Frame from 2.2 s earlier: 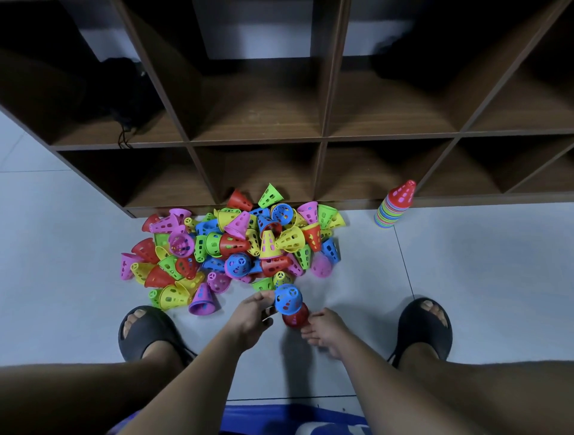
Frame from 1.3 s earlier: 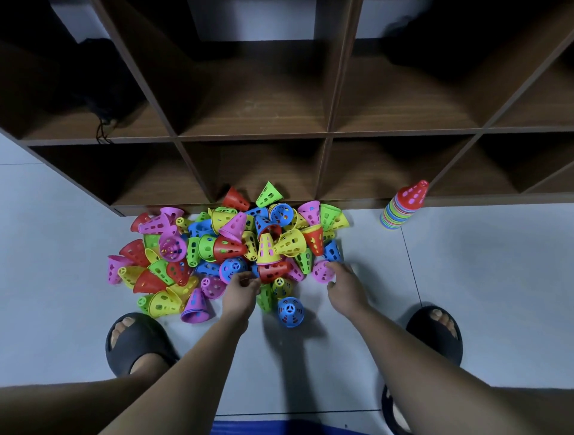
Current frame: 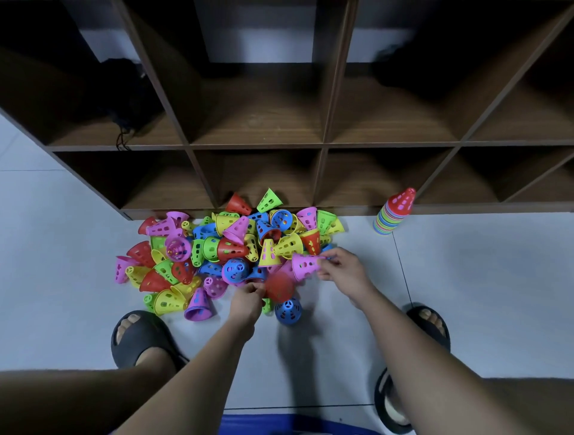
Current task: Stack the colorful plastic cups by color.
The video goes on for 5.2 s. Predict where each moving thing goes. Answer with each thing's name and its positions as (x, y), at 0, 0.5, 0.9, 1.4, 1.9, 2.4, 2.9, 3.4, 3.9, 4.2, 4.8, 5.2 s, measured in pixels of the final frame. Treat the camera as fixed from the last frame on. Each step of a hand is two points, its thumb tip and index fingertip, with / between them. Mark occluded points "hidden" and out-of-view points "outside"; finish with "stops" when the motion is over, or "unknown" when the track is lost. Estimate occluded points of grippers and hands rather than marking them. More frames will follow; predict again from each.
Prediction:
pink plastic cup: (305, 265) (290, 304) (288, 312) (288, 312) (288, 312) (288, 312) (288, 312) hidden hidden hidden hidden hidden
green plastic cup: (266, 305) (266, 305) (264, 293) (265, 290) (264, 299) (266, 282) (285, 301) hidden hidden hidden hidden hidden
blue plastic cup: (329, 250) (329, 250) (329, 250) (325, 254) (334, 285) (317, 270) (297, 285) (288, 312) stops
yellow cup with pink cup nested inside: (268, 254) (268, 254) (268, 254) (268, 254) (268, 254) (268, 254) (268, 254) (268, 254) (269, 251) (270, 255) (271, 269) (285, 284)
red cup with yellow cup nested inside: (311, 241) (311, 241) (311, 241) (311, 241) (311, 241) (311, 241) (311, 241) (311, 241) (313, 245) (315, 246) (322, 254) (316, 255)
left hand: (260, 289)/(268, 293) (269, 304)/(274, 308) (257, 294)/(256, 292) (257, 296)/(256, 290) (254, 298)/(253, 302) (248, 278)/(251, 284) (271, 292)/(273, 300) (269, 289)/(270, 294) (264, 262)/(268, 275) (264, 268)/(266, 273) (259, 284)/(267, 286) (266, 290)/(274, 296)
right hand: (319, 262)/(320, 259) (297, 297)/(300, 290) (289, 295)/(297, 291) (326, 263)/(322, 244) (342, 279)/(340, 274) (330, 269)/(332, 271) (314, 284)/(315, 281) (313, 296)/(312, 297) (318, 247)/(313, 232) (319, 250)/(319, 245) (337, 247)/(335, 249) (333, 257)/(328, 257)

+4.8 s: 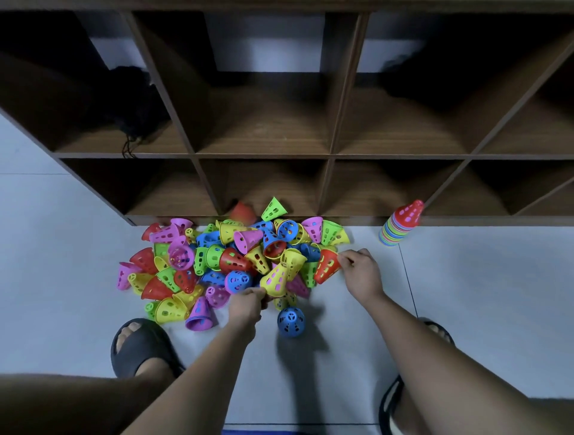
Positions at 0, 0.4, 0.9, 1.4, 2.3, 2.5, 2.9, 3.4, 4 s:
yellow cup with pink cup nested inside: (274, 281) (289, 297) (287, 317) hidden hidden hidden hidden hidden hidden
red cup with yellow cup nested inside: (326, 265) (321, 267) (299, 305) (290, 322) (290, 322) (290, 322) (290, 322) (290, 322) hidden
yellow plastic cup: (292, 262) (292, 262) (292, 262) (292, 262) (292, 263) (297, 265) (297, 288) (298, 314) hidden
blue plastic cup: (239, 282) (239, 282) (239, 282) (239, 282) (243, 281) (246, 279) (269, 273) (288, 300) (291, 318)
left hand: (262, 296)/(270, 297) (269, 302)/(277, 309) (270, 316)/(274, 326) (261, 305)/(260, 309) (248, 283)/(247, 269) (250, 276)/(247, 265) (265, 263)/(258, 260) (288, 293)/(283, 288) (292, 320)/(292, 306)
right hand: (342, 259)/(340, 261) (338, 270)/(333, 269) (316, 305)/(312, 306) (312, 300)/(308, 301) (304, 264)/(298, 264) (311, 263)/(309, 261) (313, 289)/(310, 287) (312, 317)/(311, 316) (300, 352)/(290, 351)

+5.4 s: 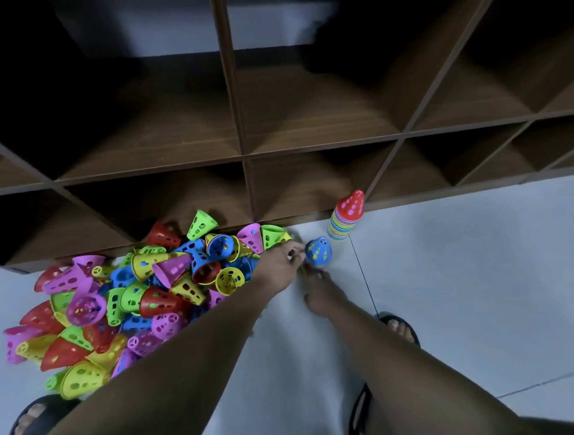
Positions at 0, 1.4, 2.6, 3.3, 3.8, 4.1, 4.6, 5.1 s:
stack of mixed-color cups with blue top: (317, 253) (324, 231) stops
pink plastic cup: (251, 238) (248, 265) (238, 296) (239, 342) (243, 345) (253, 341) hidden hidden
yellow plastic cup: (285, 239) (288, 251) (253, 308) hidden hidden hidden hidden hidden
green plastic cup: (252, 296) (252, 296) hidden (251, 296) (259, 315) (261, 301) (254, 334) (258, 334)
yellow plastic cup: (230, 325) (230, 325) (230, 325) (230, 325) (230, 325) (230, 325) (227, 325) (241, 311)
left hand: (301, 253)/(303, 247) (223, 266)/(230, 270) (227, 322)/(226, 289) (247, 354)/(239, 334) (250, 354)/(239, 334) (239, 352)/(241, 333) (218, 338)/(222, 310) (232, 302)/(222, 298)
right hand: (309, 297)/(305, 264) (289, 266)/(285, 258) (256, 303)/(255, 296) (262, 298)/(249, 280) (268, 300)/(268, 303) (276, 293)/(276, 298) (268, 322)/(267, 328) (276, 317)/(273, 316)

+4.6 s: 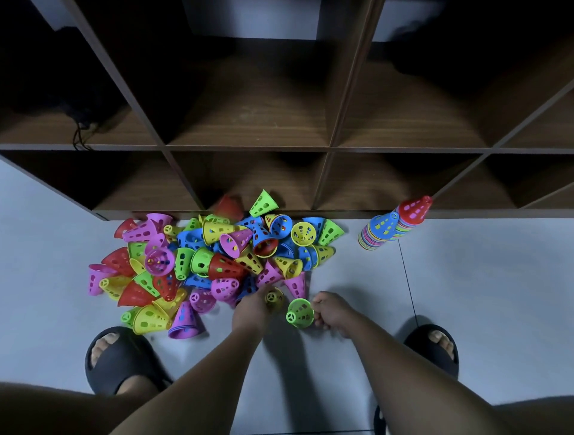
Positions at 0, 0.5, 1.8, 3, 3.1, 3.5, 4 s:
yellow plastic cup: (273, 300) (290, 290) (304, 317) (304, 317) (304, 317) hidden hidden
blue plastic cup: hidden hidden (283, 291) (310, 298) (311, 307) (309, 319) hidden
yellow plastic cup: (324, 254) (324, 254) (324, 254) (332, 258) (328, 263) (314, 298) (307, 311)
pink plastic cup: (296, 285) (296, 285) (296, 285) (296, 285) (296, 285) (296, 285) (313, 280)
blue plastic cup: (308, 257) (308, 257) (324, 259) (333, 281) stops
left hand: (267, 309)/(273, 285) (288, 280)/(278, 274) (293, 308)/(296, 294) (312, 292)/(306, 283) (314, 303)/(310, 294) (300, 324)/(304, 318) (299, 292)/(303, 279)
right hand: (314, 305)/(313, 310) (323, 302)/(321, 301) (338, 265)/(331, 262) (340, 276)/(340, 272) (336, 282)/(336, 275) (326, 310)/(322, 305) (328, 310)/(327, 304)

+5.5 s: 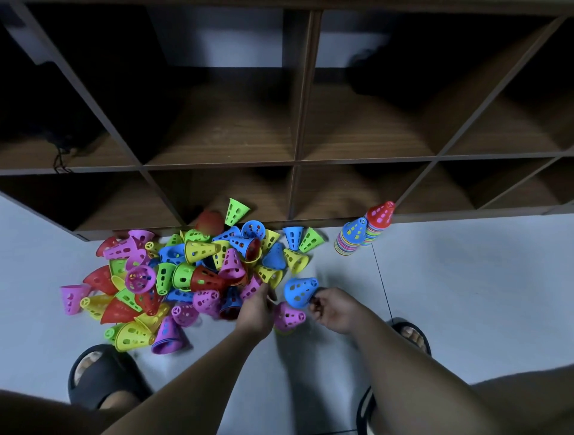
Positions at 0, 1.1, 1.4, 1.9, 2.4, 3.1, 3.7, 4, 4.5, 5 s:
blue plastic cup: (300, 291) (284, 322) (284, 322) (284, 322) (284, 322) hidden hidden hidden hidden hidden
yellow plastic cup: (271, 276) (272, 274) (272, 274) (283, 289) (286, 303) (283, 317) hidden hidden hidden hidden
yellow plastic cup: (296, 261) (296, 261) (294, 259) (306, 275) (324, 279) (291, 327) (285, 321) stops
pink plastic cup: (251, 288) (251, 288) (251, 288) (251, 288) (251, 288) (251, 288) (259, 284) (256, 282) (268, 287) (280, 301)
green plastic cup: (310, 239) (310, 239) (310, 239) (310, 239) (310, 239) (310, 239) (310, 239) (310, 239) (308, 266) (305, 279)
left hand: (274, 305)/(273, 302) (272, 282)/(270, 270) (275, 286)/(278, 271) (273, 288)/(275, 286) (267, 296)/(271, 290) (263, 314)/(269, 307) (254, 289)/(263, 287) (246, 292)/(252, 285) (247, 279)/(256, 274) (261, 299)/(265, 306)
right hand: (315, 300)/(311, 295) (305, 279)/(303, 268) (297, 273)/(297, 254) (317, 278)/(315, 276) (319, 294)/(315, 286) (307, 321)/(303, 318) (321, 262)/(314, 255) (318, 256)/(311, 247) (322, 269)/(316, 268) (315, 289)/(311, 283)

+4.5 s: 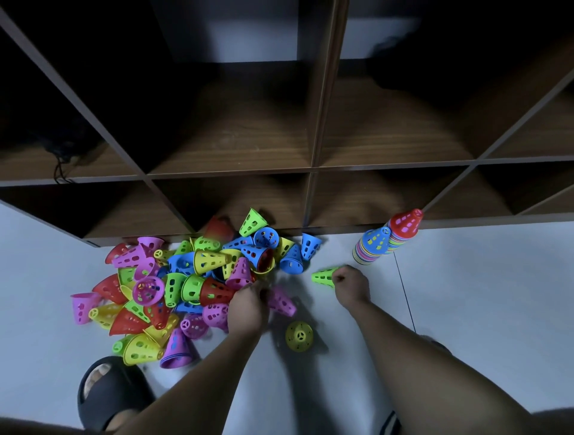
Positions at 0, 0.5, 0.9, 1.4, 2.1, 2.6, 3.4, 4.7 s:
pink plastic cup: (281, 302) (295, 319) (294, 341) hidden hidden hidden hidden hidden
green plastic cup: (325, 277) (321, 293) (309, 324) (302, 329) (302, 306) (302, 306) (302, 306) hidden
blue cup with red cup nested inside: (257, 257) (257, 257) (257, 257) (257, 257) (257, 257) (256, 251) (296, 292) hidden
blue plastic cup: (309, 246) (309, 246) (309, 246) (309, 246) (309, 246) (308, 254) (315, 262) (301, 302)
left hand: (259, 293)/(269, 287) (274, 315)/(278, 324) (274, 333)/(282, 341) (286, 338)/(290, 337) (270, 271)/(275, 275) (258, 259)/(262, 271) (280, 298)/(287, 303) (275, 293)/(271, 286)
right hand: (339, 282)/(333, 280) (332, 305)/(328, 298) (327, 331)/(319, 319) (321, 338)/(318, 328) (328, 268)/(319, 260) (322, 260)/(315, 256) (326, 271)/(323, 266) (298, 275)/(299, 261)

